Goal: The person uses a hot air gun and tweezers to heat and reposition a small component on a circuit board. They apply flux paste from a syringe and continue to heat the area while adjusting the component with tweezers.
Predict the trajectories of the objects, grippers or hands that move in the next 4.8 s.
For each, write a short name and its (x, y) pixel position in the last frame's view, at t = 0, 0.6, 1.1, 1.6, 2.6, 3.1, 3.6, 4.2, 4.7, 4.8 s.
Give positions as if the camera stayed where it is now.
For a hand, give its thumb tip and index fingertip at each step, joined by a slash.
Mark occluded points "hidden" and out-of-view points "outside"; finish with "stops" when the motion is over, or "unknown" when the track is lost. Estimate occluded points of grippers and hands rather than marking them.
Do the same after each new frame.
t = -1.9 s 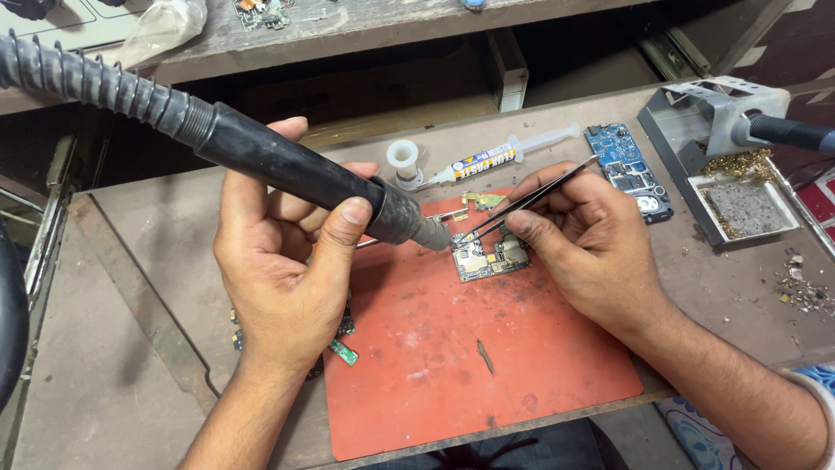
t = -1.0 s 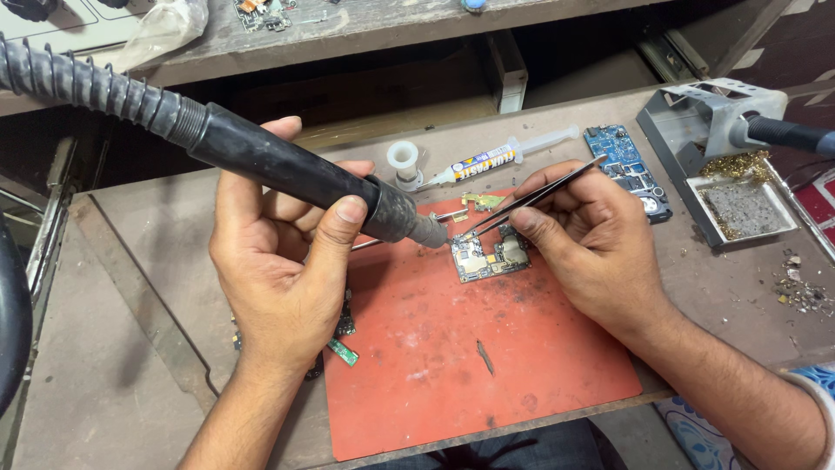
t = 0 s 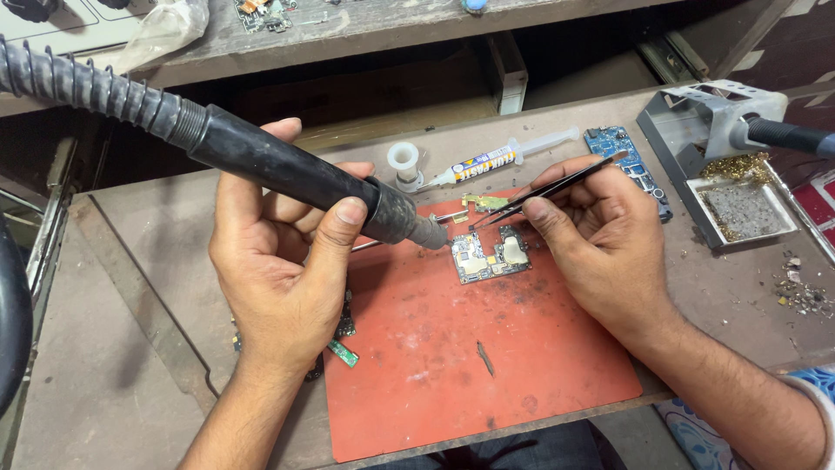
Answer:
black hot air gun: (300, 174) (298, 171) (298, 172) (298, 172) (296, 169) (303, 163) (342, 152) (331, 153) (339, 151) (343, 153)
metal tweezers: (549, 191) (552, 186) (552, 186) (550, 189) (583, 168) (554, 193) (577, 264) (604, 267) stops
blue-handled soldering iron: (802, 138) (802, 138) (802, 138) (802, 138) (802, 138) (802, 138) (802, 138) (802, 138) outside outside
left hand: (353, 198)/(290, 126) (353, 196)/(291, 131) (355, 196)/(292, 131) (354, 196)/(291, 127) (357, 192)/(290, 130) (370, 193)/(297, 125) (413, 184)/(344, 106) (403, 184)/(334, 100) (389, 180)/(329, 101) (375, 175)/(314, 105)
right hand: (535, 202)/(540, 183) (537, 199)/(541, 181) (536, 200)/(539, 181) (535, 202)/(539, 180) (556, 183)/(554, 153) (577, 227)/(577, 206) (573, 277)/(579, 255) (820, 170)/outside outside outside

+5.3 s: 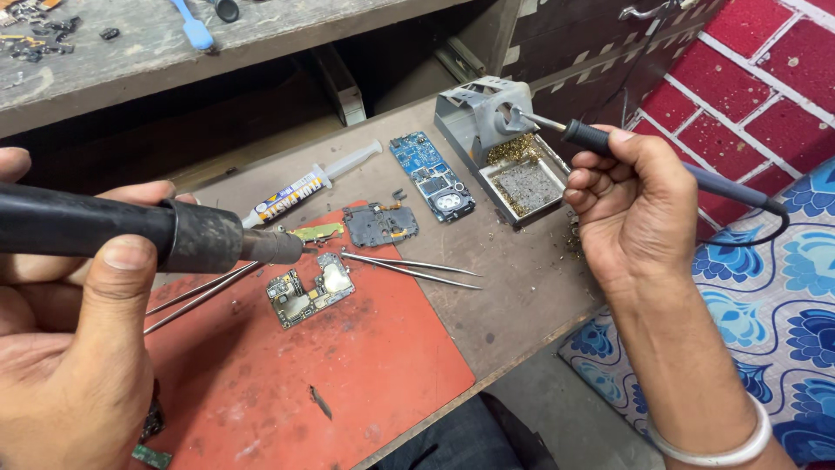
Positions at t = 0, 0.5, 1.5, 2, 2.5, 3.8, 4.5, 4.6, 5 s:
black hot air gun: (98, 227) (88, 230) (86, 238) (86, 236) (88, 240) (82, 242) (80, 244) stops
blue-handled soldering iron: (646, 157) (600, 175) (604, 162) (607, 158) (602, 171) (605, 171) (603, 172) (619, 168) (647, 175)
left hand: (133, 231)/(25, 168) (135, 241)/(27, 181) (133, 244)/(22, 184) (142, 246)/(33, 189) (142, 244)/(31, 191) (137, 249)/(23, 191) (140, 250)/(23, 198) (137, 250)/(19, 198) (131, 246)/(12, 194)
right hand: (624, 139)/(596, 135) (536, 161)/(538, 138) (536, 156)/(535, 138) (544, 160)/(542, 144) (541, 160)/(539, 142) (549, 161)/(548, 147) (546, 163)/(545, 152) (571, 159)/(565, 157) (633, 158)/(608, 169)

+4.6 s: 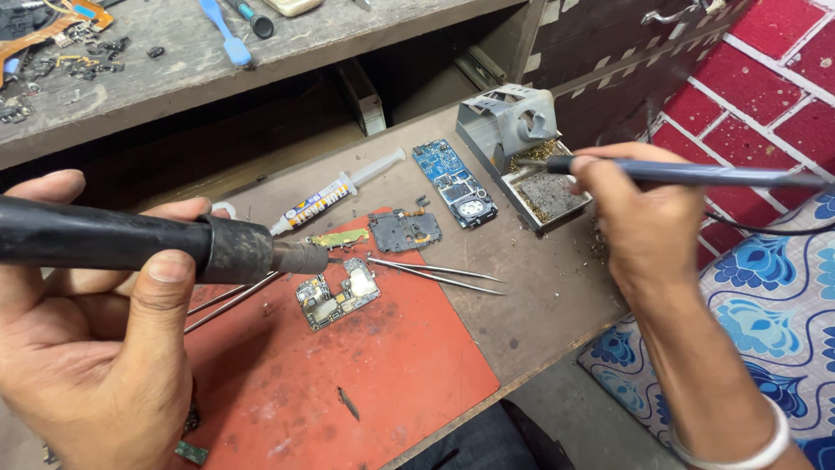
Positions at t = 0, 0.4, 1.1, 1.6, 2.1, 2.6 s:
black hot air gun: (130, 242) (129, 243) (60, 256) (77, 253) (88, 251) (88, 252)
blue-handled soldering iron: (642, 171) (670, 178) (471, 233) (433, 244) stops
left hand: (182, 248)/(81, 199) (178, 244)/(76, 196) (158, 267)/(57, 212) (163, 269)/(64, 203) (168, 266)/(74, 211) (166, 266)/(69, 204)
right hand: (593, 163)/(586, 161) (656, 161)/(631, 172) (400, 258)/(393, 238) (370, 276)/(373, 259) (377, 273)/(379, 260) (378, 275)/(380, 262)

